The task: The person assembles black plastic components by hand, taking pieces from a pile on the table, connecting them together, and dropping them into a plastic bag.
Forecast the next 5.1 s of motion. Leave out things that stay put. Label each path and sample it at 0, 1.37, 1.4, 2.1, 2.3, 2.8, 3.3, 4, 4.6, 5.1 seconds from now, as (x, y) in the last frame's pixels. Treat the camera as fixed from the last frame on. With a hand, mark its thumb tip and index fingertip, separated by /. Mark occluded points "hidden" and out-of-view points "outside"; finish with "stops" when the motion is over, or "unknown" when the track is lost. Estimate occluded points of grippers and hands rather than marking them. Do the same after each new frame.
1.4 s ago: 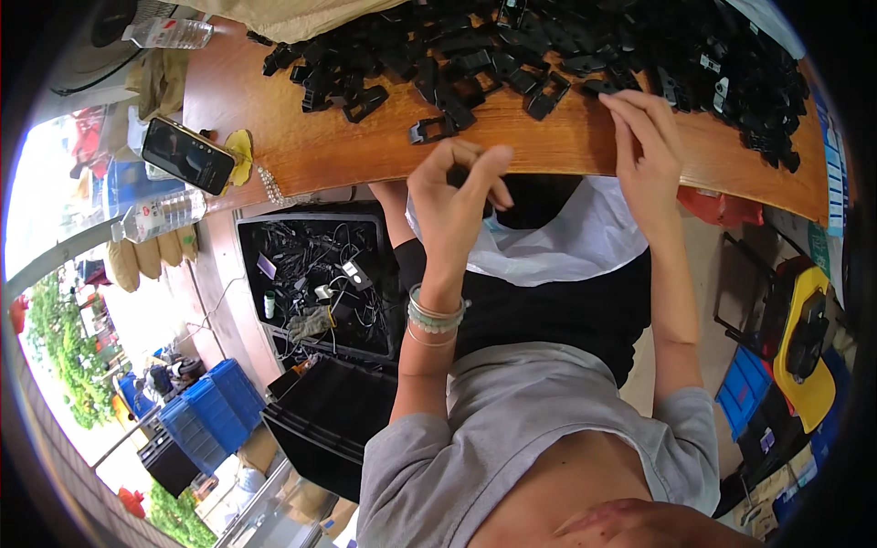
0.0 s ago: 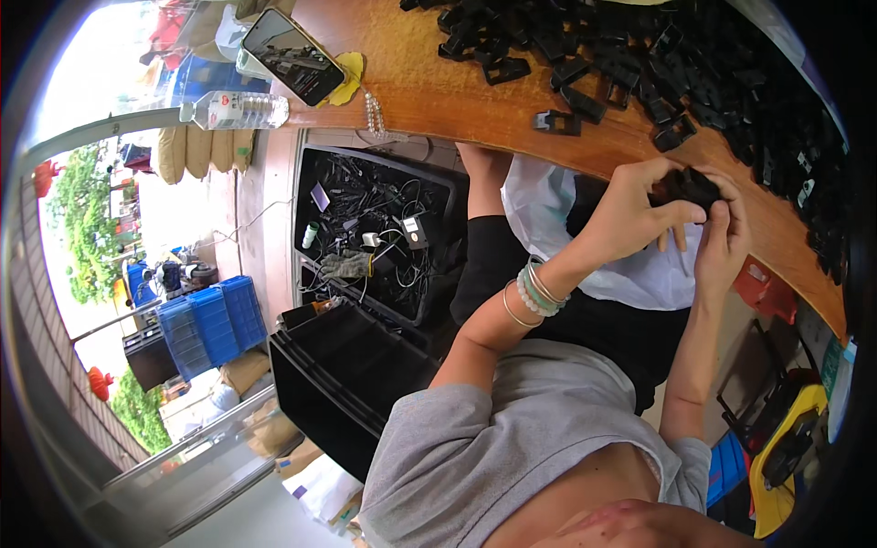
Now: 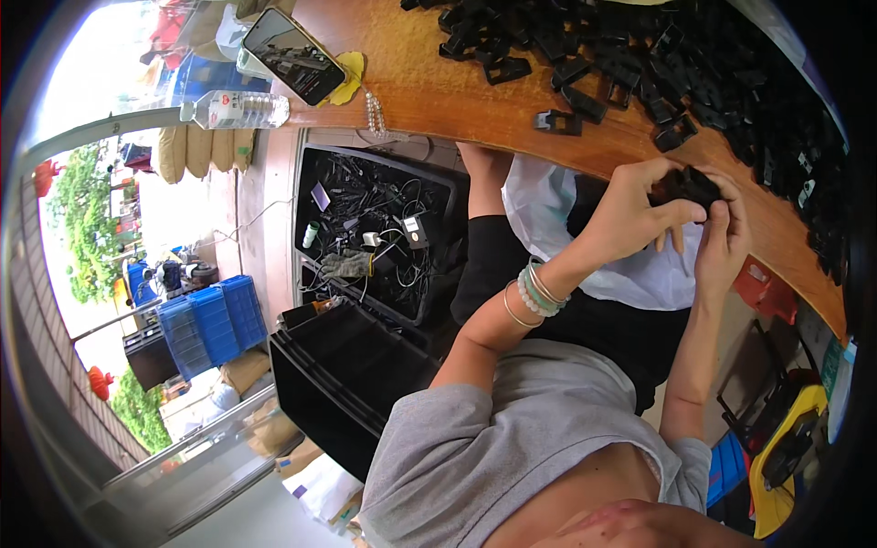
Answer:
black plastic buckle frame: (674, 189) (641, 221) (636, 222) hidden hidden hidden hidden hidden hidden hidden
black plastic buckle lever: (700, 188) (660, 222) (654, 225) hidden hidden hidden hidden hidden hidden hidden
black plastic buckle frame: (556, 123) (556, 123) (556, 123) (556, 123) (556, 123) (568, 124) (641, 163) (672, 153) stops
black plastic buckle lever: hidden hidden hidden hidden hidden hidden (703, 151) (692, 147) (699, 142) (716, 135)
left hand: (695, 207)/(690, 188) (658, 223)/(662, 205) (650, 226)/(653, 209) (676, 246)/(667, 239) (664, 218)/(658, 211) (557, 132)/(561, 112) (647, 193)/(640, 157) (678, 174)/(672, 158) stops
right hand: (715, 192)/(701, 173) (687, 219)/(687, 197) (690, 216)/(685, 201) (686, 363)/(693, 345) (696, 362)/(699, 345) (762, 167)/(762, 162) (724, 163)/(724, 142) (702, 164)/(706, 153) (694, 149)/(709, 145) (702, 133)/(718, 142)

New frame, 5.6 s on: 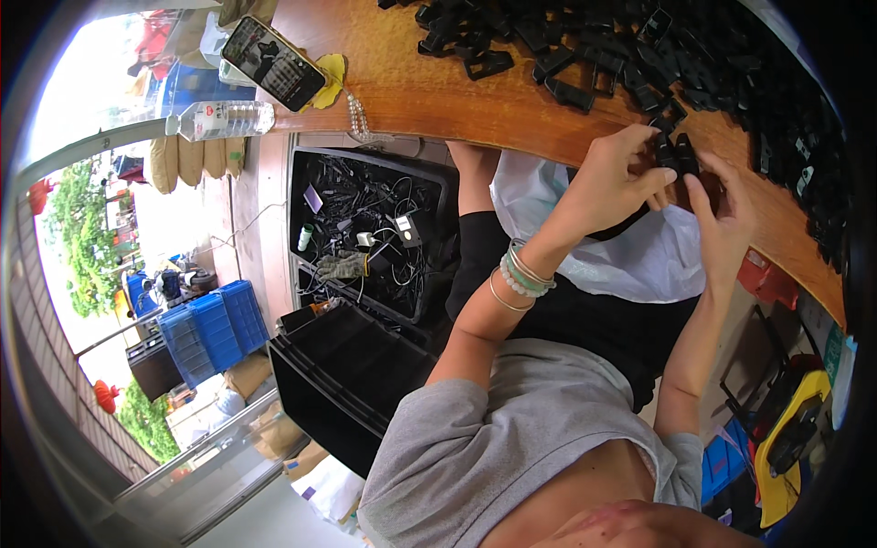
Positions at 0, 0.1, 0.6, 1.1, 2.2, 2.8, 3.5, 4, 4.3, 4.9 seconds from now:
black plastic buckle frame: (665, 153) (665, 154) (662, 152) (594, 160) hidden hidden hidden hidden hidden hidden
black plastic buckle lever: (687, 155) (688, 157) (674, 154) (606, 165) hidden hidden hidden hidden hidden hidden
black plastic buckle frame: (569, 93) (569, 93) (569, 93) (569, 93) (623, 173) (652, 193) hidden hidden hidden hidden
black plastic buckle lever: hidden hidden hidden hidden (652, 172) (675, 188) hidden hidden hidden hidden
black plastic buckle frame: (667, 116) (667, 116) (667, 116) (667, 116) (667, 116) (667, 116) (667, 116) (645, 103) (641, 78) (661, 135)
left hand: (669, 170)/(666, 141) (670, 172)/(670, 143) (671, 167)/(669, 146) (601, 143)/(603, 134) (649, 193)/(648, 157) (664, 207)/(673, 174) (624, 100)/(637, 81) (630, 106)/(639, 86) (654, 97)/(634, 37) (680, 157)/(673, 127)
right hand: (687, 173)/(697, 149) (691, 175)/(699, 150) (688, 177)/(684, 151) (698, 161)/(700, 137) (663, 185)/(667, 171) (677, 194)/(680, 164) (711, 126)/(713, 105) (664, 115)/(662, 91) (671, 98)/(665, 77) (722, 137)/(729, 113)

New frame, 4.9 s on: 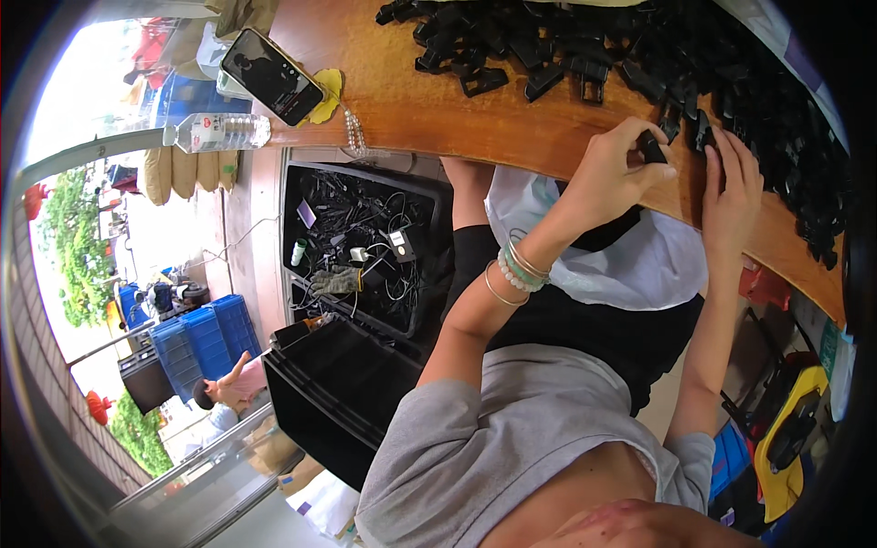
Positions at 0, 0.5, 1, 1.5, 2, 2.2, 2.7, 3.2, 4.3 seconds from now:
black plastic buckle frame: (651, 147) (651, 162) (661, 170) (649, 191) hidden hidden hidden hidden hidden
black plastic buckle lever: (702, 132) (711, 137) (683, 178) (670, 192) hidden hidden hidden hidden hidden
black plastic buckle frame: (591, 84) (591, 84) (591, 84) (591, 84) (597, 96) (599, 101) (605, 113) (595, 125) (580, 112)
left hand: (670, 167)/(662, 138) (658, 180)/(657, 150) (665, 187)/(664, 163) (663, 197)/(667, 159) (596, 69)/(588, 63) (610, 94)/(590, 91) (602, 133)/(588, 131) (587, 155)/(572, 149) (588, 130)/(563, 135)
right hand: (710, 145)/(716, 122) (724, 154)/(721, 122) (684, 186)/(686, 160) (663, 204)/(670, 165) (718, 113)/(716, 95) (700, 87)/(697, 58) (635, 125)/(612, 89) (613, 160)/(598, 129) (727, 86)/(739, 58)

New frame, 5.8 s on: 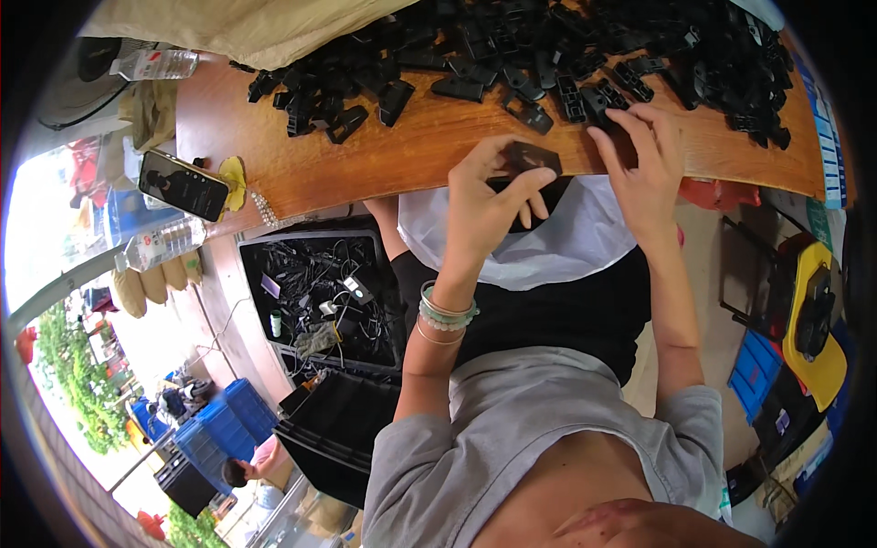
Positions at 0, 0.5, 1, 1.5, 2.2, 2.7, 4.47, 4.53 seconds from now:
black plastic buckle frame: (532, 159) (558, 163) (557, 170) (543, 213) hidden hidden hidden hidden
black plastic buckle lever: (603, 112) (632, 92) (585, 163) (565, 205) hidden hidden hidden hidden
black plastic buckle frame: (528, 112) (528, 112) (528, 112) (528, 112) (519, 123) (533, 142) hidden hidden
black plastic buckle lever: hidden hidden (625, 77) (625, 77) (630, 98) (609, 112) hidden hidden
left hand: (544, 169)/(535, 146) (573, 174)/(557, 145) (572, 180)/(560, 149) (550, 225)/(546, 189) (510, 154)/(506, 146) (542, 156)/(529, 126) (461, 92)/(459, 81) (457, 92)/(455, 82)
right hand: (603, 129)/(616, 110) (627, 102)/(637, 81) (593, 176)/(583, 142) (563, 208)/(558, 181) (620, 83)/(630, 71) (606, 121)/(616, 94) (591, 107)/(562, 80) (584, 109)/(556, 83)

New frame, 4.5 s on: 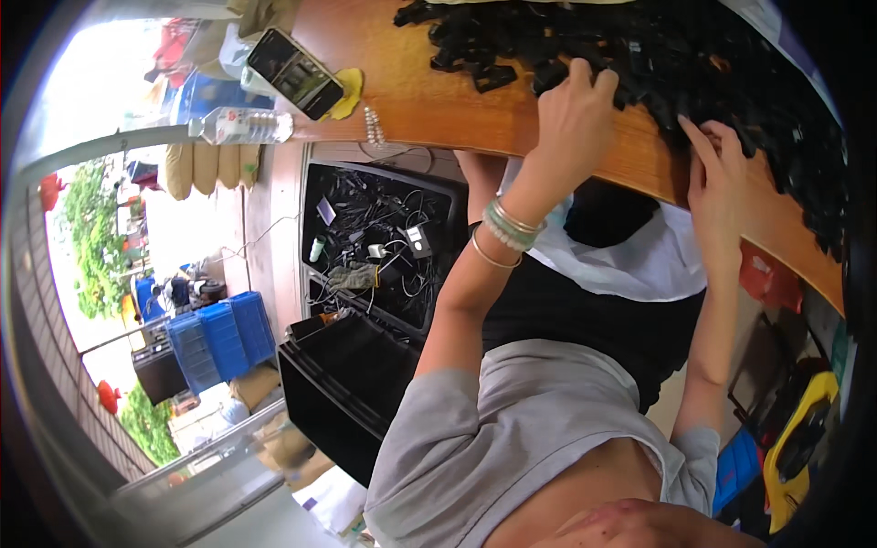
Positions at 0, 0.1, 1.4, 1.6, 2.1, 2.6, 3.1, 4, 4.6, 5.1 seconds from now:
black plastic buckle frame: hidden hidden (631, 176) (631, 179) (655, 190) hidden hidden hidden hidden hidden
black plastic buckle lever: (678, 132) (678, 132) (657, 172) (669, 179) (682, 191) hidden hidden hidden hidden hidden
black plastic buckle frame: hidden hidden hidden hidden hidden hidden (622, 108) (656, 188) stops
black plastic buckle lever: hidden hidden (734, 130) (734, 130) (734, 130) (721, 133) (708, 137) (676, 183) (684, 191) (674, 191)
left hand: (601, 92)/(603, 82) (596, 91)/(598, 81) (663, 200)/(652, 185) (661, 190)/(655, 177) (663, 203)/(664, 171) (626, 106)/(631, 81) (617, 111)/(617, 98) (653, 178)/(657, 149) (667, 205)/(667, 172) (666, 203)/(664, 170)
right hand: (700, 151)/(685, 118) (694, 151)/(680, 119) (677, 187)/(675, 170) (685, 191)/(685, 174) (673, 206)/(676, 179) (711, 129)/(710, 100) (706, 144)/(715, 125) (683, 196)/(680, 164) (683, 207)/(691, 186) (670, 208)/(675, 178)

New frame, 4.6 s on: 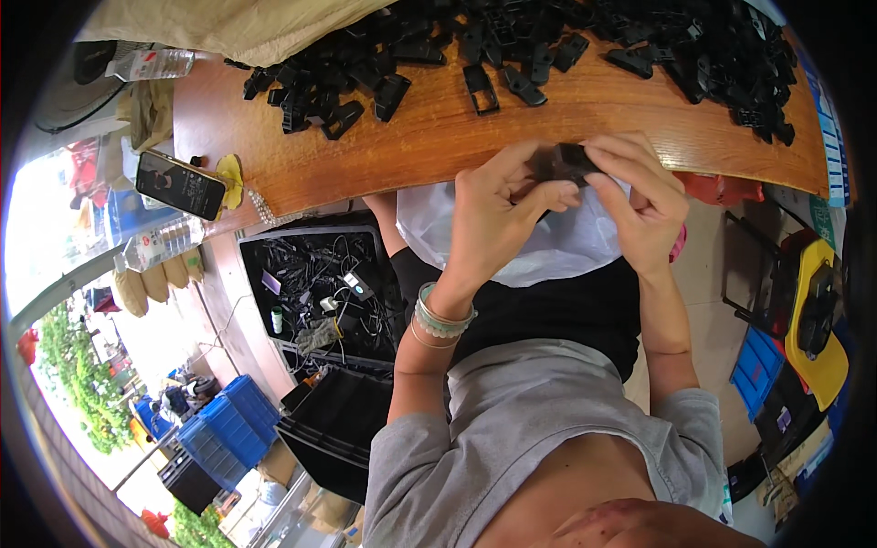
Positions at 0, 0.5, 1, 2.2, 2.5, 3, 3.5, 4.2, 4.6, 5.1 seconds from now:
black plastic buckle frame: (551, 164) (543, 170) (537, 170) (451, 175) hidden hidden hidden hidden hidden hidden
black plastic buckle lever: (577, 160) (563, 166) (560, 169) (454, 179) hidden hidden hidden hidden hidden hidden
black plastic buckle frame: (480, 89) (480, 89) (480, 89) (480, 89) (500, 104) (534, 133) (535, 141) (539, 190) hidden hidden
black plastic buckle lever: (629, 62) (629, 62) (629, 62) (588, 67) (578, 69) (597, 105) (569, 132) (547, 186) hidden hidden
black plastic buckle lever: hidden hidden hidden hidden hidden (617, 60) (617, 60) (617, 60) (617, 60) (593, 73)
left hand: (566, 179)/(556, 142) (562, 179)/(550, 143) (549, 186)/(543, 149) (428, 106)/(455, 127) (474, 104)/(488, 70) (553, 145)/(534, 106) (558, 153)/(552, 127) (542, 204)/(539, 174) (525, 105)/(519, 84) (539, 38)/(492, 12)
right hand: (585, 174)/(585, 150) (570, 181)/(563, 149) (577, 180)/(570, 156) (592, 86)/(582, 62) (591, 67)/(586, 42) (623, 111)/(621, 91) (575, 150)/(566, 136) (584, 172)/(575, 154) (547, 82)/(537, 61) (609, 78)/(603, 54)

